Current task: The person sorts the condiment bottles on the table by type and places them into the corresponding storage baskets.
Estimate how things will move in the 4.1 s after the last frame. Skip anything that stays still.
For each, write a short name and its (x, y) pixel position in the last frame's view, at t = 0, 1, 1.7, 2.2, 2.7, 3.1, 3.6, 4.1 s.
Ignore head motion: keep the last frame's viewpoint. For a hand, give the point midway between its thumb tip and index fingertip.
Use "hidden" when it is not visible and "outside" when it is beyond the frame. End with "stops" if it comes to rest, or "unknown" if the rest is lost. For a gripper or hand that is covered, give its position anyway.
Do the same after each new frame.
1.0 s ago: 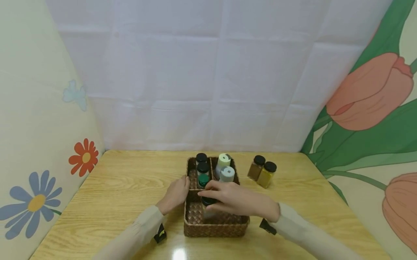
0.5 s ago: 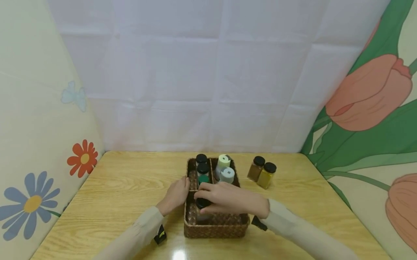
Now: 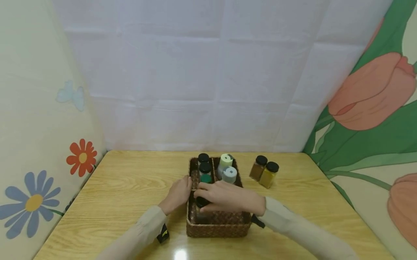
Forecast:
right hand: (205, 205) (205, 208) (207, 206) (213, 203) (216, 202) (222, 204) (228, 201) (235, 198)

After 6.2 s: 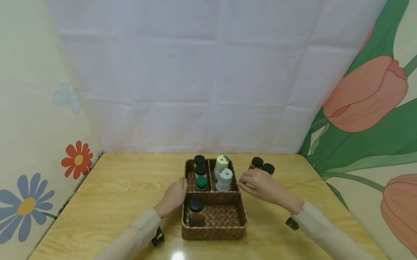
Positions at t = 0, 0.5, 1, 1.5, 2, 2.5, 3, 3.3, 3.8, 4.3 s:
yellow spice jar with black lid: (267, 170) (267, 170) (267, 170) (267, 170) (267, 170) (267, 170) (262, 177) stops
right hand: (246, 187) (253, 182) (254, 180) (260, 173) (266, 166) (270, 166) (272, 171) stops

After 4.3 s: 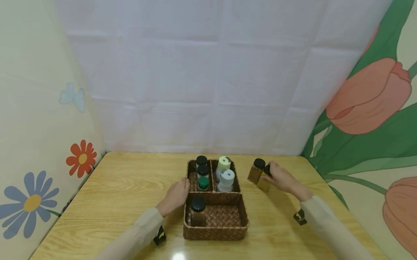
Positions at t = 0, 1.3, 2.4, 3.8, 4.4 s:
yellow spice jar with black lid: (265, 178) (268, 178) (269, 178) (262, 184) (258, 187)
right hand: (273, 172) (273, 171) (270, 171) (261, 173) (256, 174)

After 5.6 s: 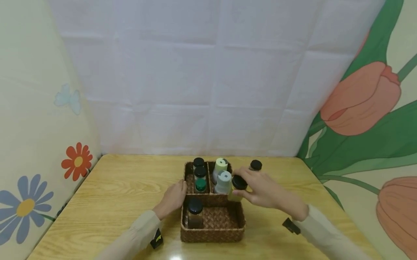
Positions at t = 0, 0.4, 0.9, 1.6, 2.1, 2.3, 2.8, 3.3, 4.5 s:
yellow spice jar with black lid: (237, 188) (232, 191) (225, 196) (220, 205) (215, 212) stops
right hand: (240, 184) (234, 187) (228, 192) (222, 201) (217, 207) stops

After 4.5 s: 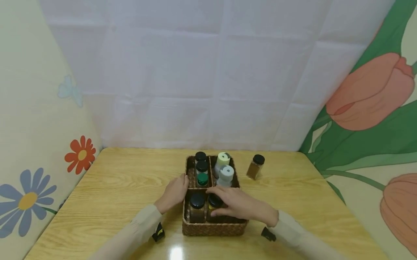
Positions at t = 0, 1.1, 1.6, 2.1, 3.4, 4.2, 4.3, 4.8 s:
right hand: (216, 203) (224, 196) (230, 194) (238, 192) (254, 184) (260, 173) (262, 171) (262, 163)

